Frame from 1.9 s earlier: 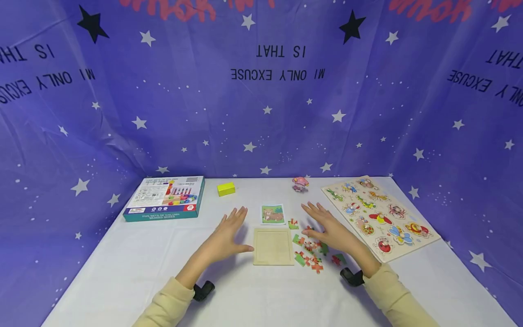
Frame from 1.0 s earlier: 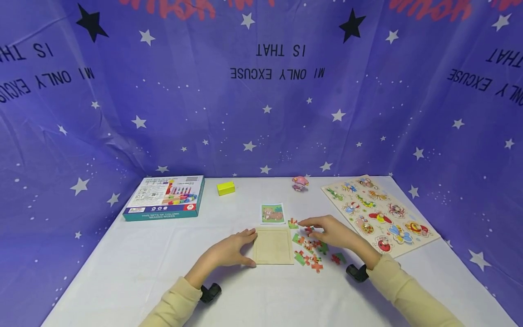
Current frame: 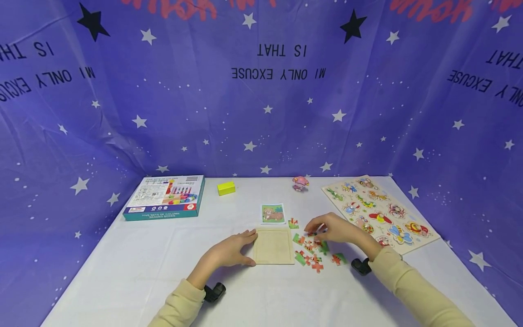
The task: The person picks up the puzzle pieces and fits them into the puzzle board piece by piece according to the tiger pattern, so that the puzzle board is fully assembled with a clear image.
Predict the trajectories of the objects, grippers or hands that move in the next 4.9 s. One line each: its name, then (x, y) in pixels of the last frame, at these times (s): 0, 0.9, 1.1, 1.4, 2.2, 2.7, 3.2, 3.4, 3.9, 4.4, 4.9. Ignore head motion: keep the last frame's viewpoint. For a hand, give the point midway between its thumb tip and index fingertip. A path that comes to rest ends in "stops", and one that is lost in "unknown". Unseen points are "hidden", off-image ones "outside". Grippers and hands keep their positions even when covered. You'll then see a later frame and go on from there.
green and orange corner puzzle piece: (298, 239) (298, 239) (298, 239) (298, 239) (300, 236) (288, 233) (269, 236) (266, 236) stops
right hand: (309, 237) (310, 245) (305, 244) (299, 241) (298, 240) (286, 231) (268, 233) (263, 233) (261, 234) stops

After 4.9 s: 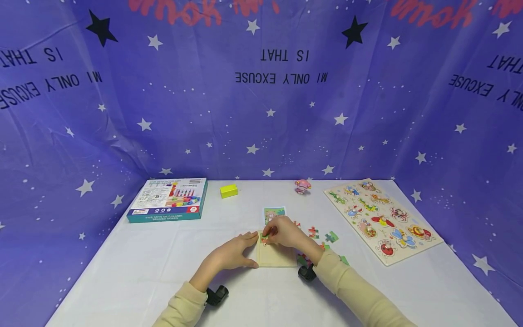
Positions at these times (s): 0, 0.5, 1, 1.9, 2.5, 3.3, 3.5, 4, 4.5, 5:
green and orange edge puzzle piece: (326, 252) (326, 252) (326, 252) (326, 252) (326, 252) (328, 248) (328, 248) (325, 245) (317, 235) (305, 233)
right hand: (263, 241) (263, 240) (270, 233) (307, 237) (322, 249) (326, 252) (325, 252) (322, 248) (315, 239) (302, 237)

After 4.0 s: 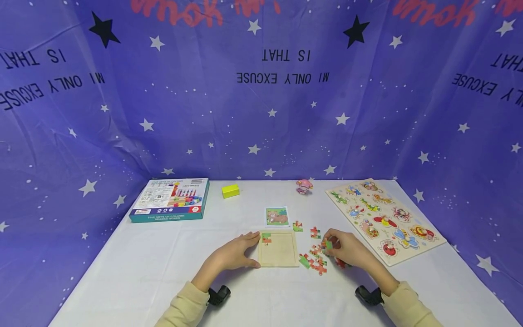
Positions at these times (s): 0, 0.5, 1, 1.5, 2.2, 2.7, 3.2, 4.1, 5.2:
green and orange edge puzzle piece: (327, 245) (319, 235) (307, 233) (290, 234) (279, 238) stops
right hand: (324, 248) (317, 240) (303, 237) (289, 236) (278, 236) (274, 235) (274, 236) (274, 240) (305, 231)

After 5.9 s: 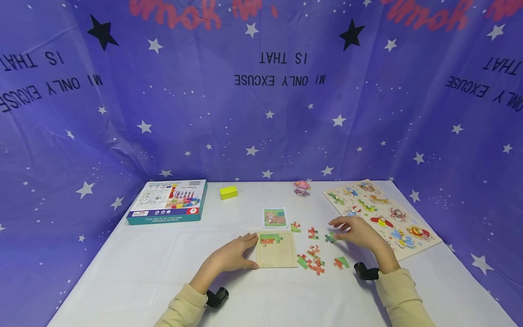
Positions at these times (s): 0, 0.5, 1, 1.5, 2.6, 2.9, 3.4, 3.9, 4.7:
green and teal corner puzzle piece: (331, 238) (329, 238) (330, 237) (329, 239) (312, 233) (303, 238) (292, 240) (286, 239) (283, 239)
right hand: (332, 232) (328, 238) (330, 240) (330, 239) (310, 232) (302, 237) (291, 238) (284, 236) (283, 236)

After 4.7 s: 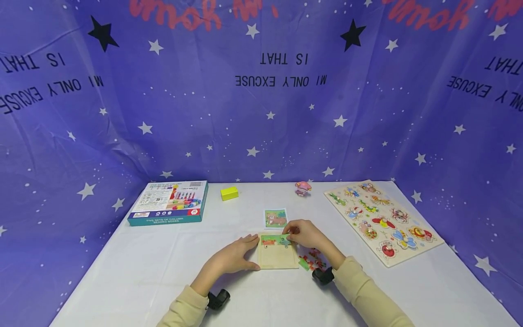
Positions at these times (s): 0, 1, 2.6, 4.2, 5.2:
right hand: (284, 237) (284, 243) (304, 232) (311, 255) (306, 245)

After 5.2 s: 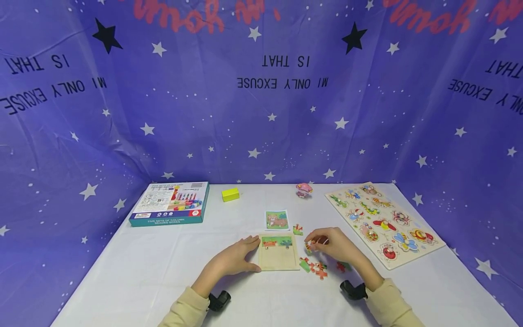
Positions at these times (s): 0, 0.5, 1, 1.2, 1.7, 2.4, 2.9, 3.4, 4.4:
orange and white patterned puzzle piece: (310, 247) (293, 249) (277, 250) (273, 249) (268, 250) stops
right hand: (307, 247) (291, 251) (276, 249) (272, 248) (267, 248) (266, 250) (265, 251) stops

